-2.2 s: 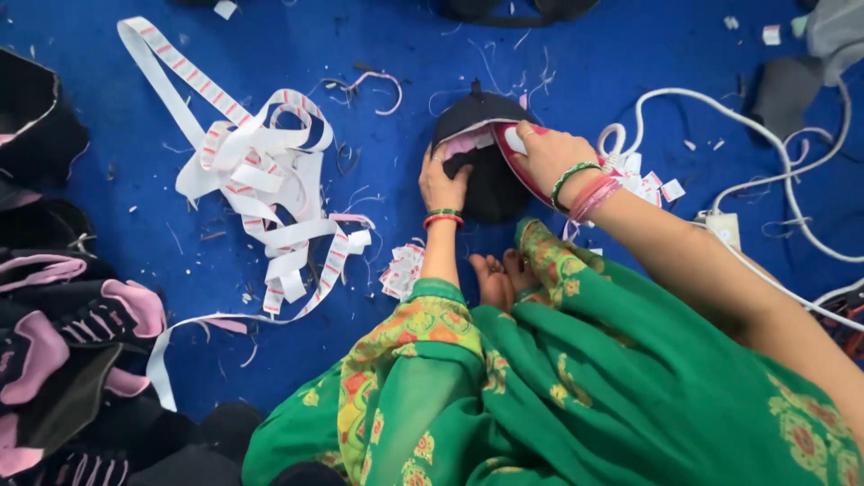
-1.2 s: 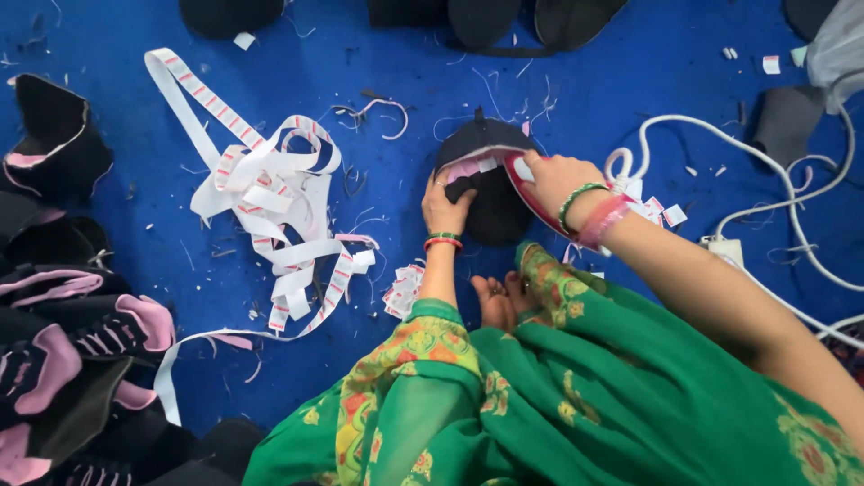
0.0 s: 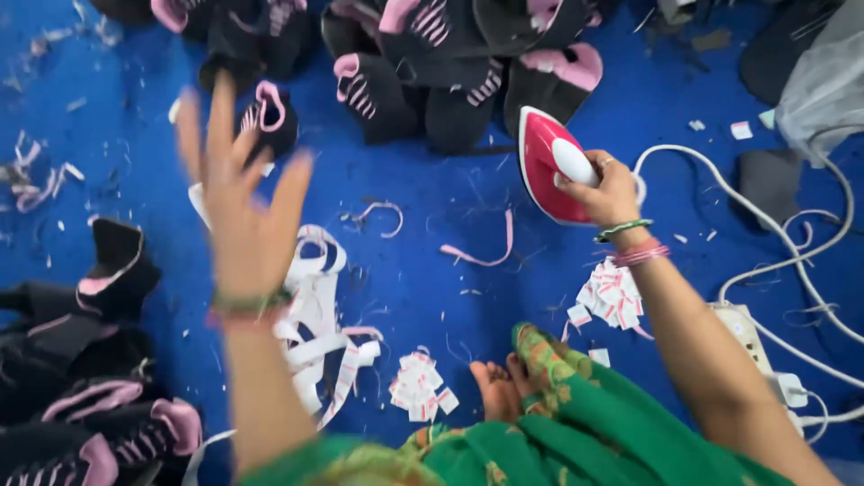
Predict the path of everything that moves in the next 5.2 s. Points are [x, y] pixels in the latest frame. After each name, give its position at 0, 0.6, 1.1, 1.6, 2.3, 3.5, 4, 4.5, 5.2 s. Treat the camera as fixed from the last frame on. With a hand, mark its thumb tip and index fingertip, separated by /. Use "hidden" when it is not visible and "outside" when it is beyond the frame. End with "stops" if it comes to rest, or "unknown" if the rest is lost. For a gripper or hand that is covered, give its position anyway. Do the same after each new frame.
red and white electric iron: [556, 167] [595, 175] [589, 196] stops
black shoe upper with pink lining: hidden hidden [440, 276] [479, 276] [481, 258] [483, 264] [483, 264] [479, 270] [485, 275]
left hand: [309, 160]/[226, 91] [483, 339]/[501, 345] [403, 285]/[378, 261] [470, 314]/[448, 276] [496, 287]/[481, 255] [423, 306]/[425, 289] [381, 317]/[382, 303] [438, 376]/[434, 361] [427, 352]/[427, 350]
right hand: [558, 185]/[573, 162] [595, 198]/[619, 172] [498, 291]/[488, 267] [510, 302]/[522, 258] [514, 324]/[506, 284] [613, 295]/[625, 290] [615, 282]/[628, 273] [480, 292]/[470, 262] [494, 310]/[478, 274]

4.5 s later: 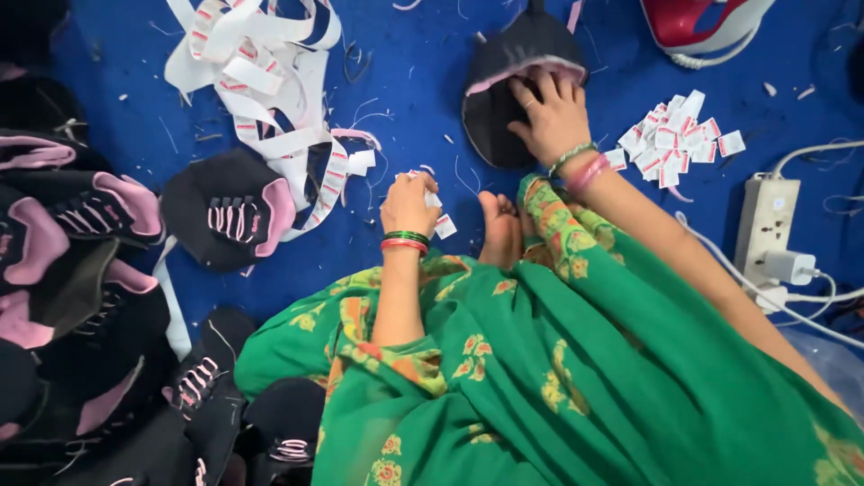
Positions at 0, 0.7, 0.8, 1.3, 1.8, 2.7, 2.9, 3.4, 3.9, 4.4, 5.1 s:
small white label: hidden [433, 183] [428, 188] [422, 189] [517, 69] [522, 82] [526, 79] [521, 57] [517, 65] [514, 72] [510, 71]
left hand: [436, 209]/[435, 192] [433, 184]/[432, 181] [421, 181]/[421, 178] [409, 190]/[413, 187] [509, 67]/[524, 58] [511, 75]/[518, 71] [517, 71]/[521, 69] [505, 84]/[517, 61] [495, 110]/[507, 65] [499, 121]/[504, 64] [496, 124]/[502, 70]
right hand: [512, 121]/[513, 76] [522, 147]/[518, 95] [520, 150]/[519, 95] [515, 156]/[519, 100] [522, 148]/[525, 107] [519, 151]/[528, 91] [518, 151]/[526, 87] [523, 128]/[524, 65] [519, 130]/[521, 63] [516, 121]/[529, 62] [688, 34]/[748, 6]

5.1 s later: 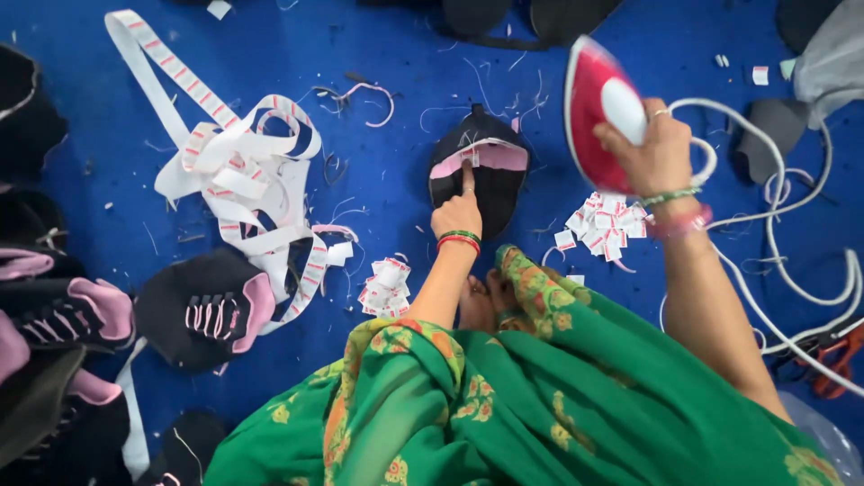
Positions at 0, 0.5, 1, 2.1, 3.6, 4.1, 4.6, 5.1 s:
red and white electric iron: [607, 119] [518, 173] [523, 175] [516, 178] [538, 189] [545, 179] [629, 60] [642, 63]
left hand: [463, 201]/[463, 157] [463, 198]/[466, 156] [467, 195]/[467, 152] [464, 200]/[463, 170] [464, 196]/[464, 155] [462, 180]/[450, 159] outside [268, 284]/[205, 250]
right hand: [602, 121]/[637, 102] [491, 166]/[500, 141] [496, 170]/[512, 148] [486, 167]/[499, 136] [508, 182]/[529, 160] [515, 186]/[525, 160] [601, 97]/[630, 71] [607, 104]/[618, 77]

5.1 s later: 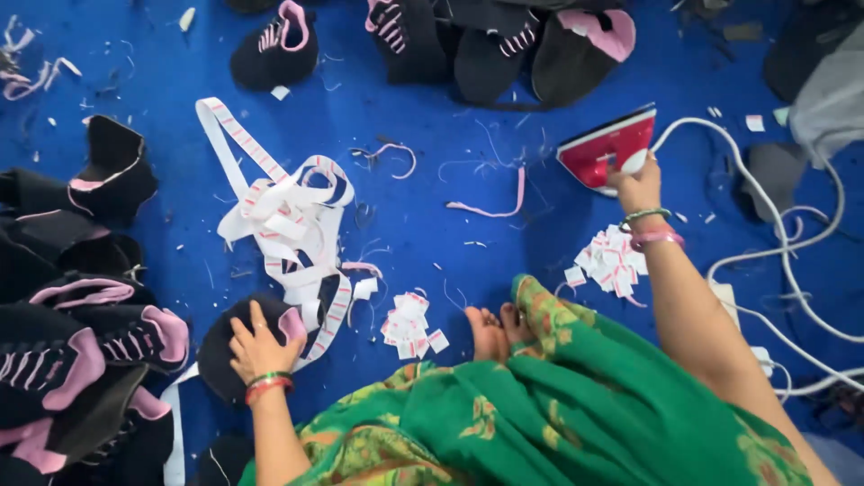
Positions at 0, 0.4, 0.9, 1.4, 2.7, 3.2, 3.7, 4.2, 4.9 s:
red and white electric iron: [609, 151] [617, 175] stops
black shoe upper with pink lining: [251, 348] [274, 350] [485, 216] [530, 217] [518, 233] [516, 236] [510, 245] [506, 229] [507, 231]
small white label: hidden hidden hidden hidden hidden [574, 271] [502, 248] [504, 221] hidden
pink fabric strip: [502, 213] [502, 213] [435, 217] [378, 220] hidden hidden hidden hidden hidden
left hand: [304, 337]/[255, 306] [301, 331]/[255, 316] [492, 271]/[500, 247] [354, 209]/[331, 196] [517, 262]/[512, 239] [538, 276]/[538, 266] [496, 246]/[497, 246] [501, 212]/[503, 213] [494, 241]/[496, 217]
right hand: [611, 177]/[618, 153] [620, 239]/[623, 234] [542, 249]/[553, 206] [631, 251]/[617, 185] [572, 293]/[568, 283] [581, 278]/[584, 272] [518, 266]/[512, 233] [509, 271]/[508, 230] [510, 266]/[508, 219]

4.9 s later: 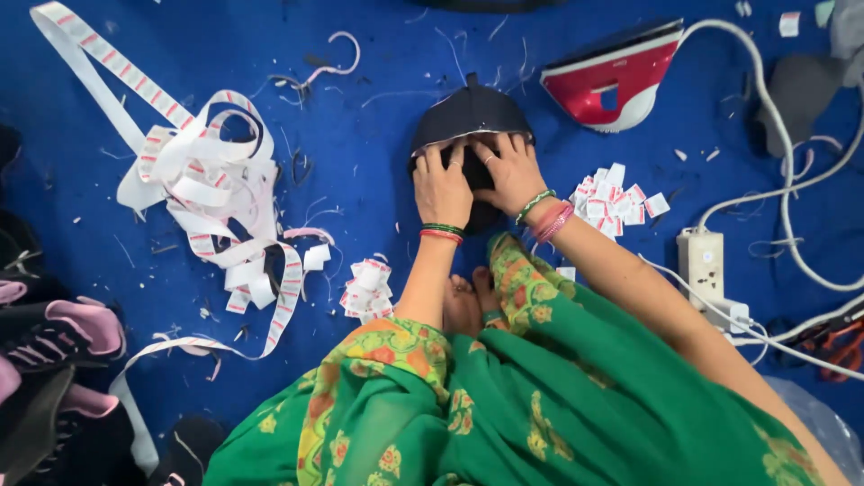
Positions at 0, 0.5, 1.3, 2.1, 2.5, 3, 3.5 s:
red and white electric iron: [612, 81] [612, 81] [612, 81] [502, 176] [515, 169] [513, 169] [522, 172]
black shoe upper with pink lining: [471, 154] [469, 149] [466, 149] [457, 150] [460, 146] [468, 155] [447, 164]
left hand: [457, 164]/[459, 134] [455, 167]/[455, 133] [453, 171]/[457, 123] [451, 164]/[454, 125] [445, 158]/[455, 118] [446, 161]/[460, 127] [426, 163]/[419, 144]
right hand: [476, 191]/[473, 135] [478, 190]/[467, 127] [568, 154]/[584, 147] [480, 172]/[491, 132] [494, 161]/[509, 127] [486, 156]/[501, 126] [494, 146]/[514, 113]

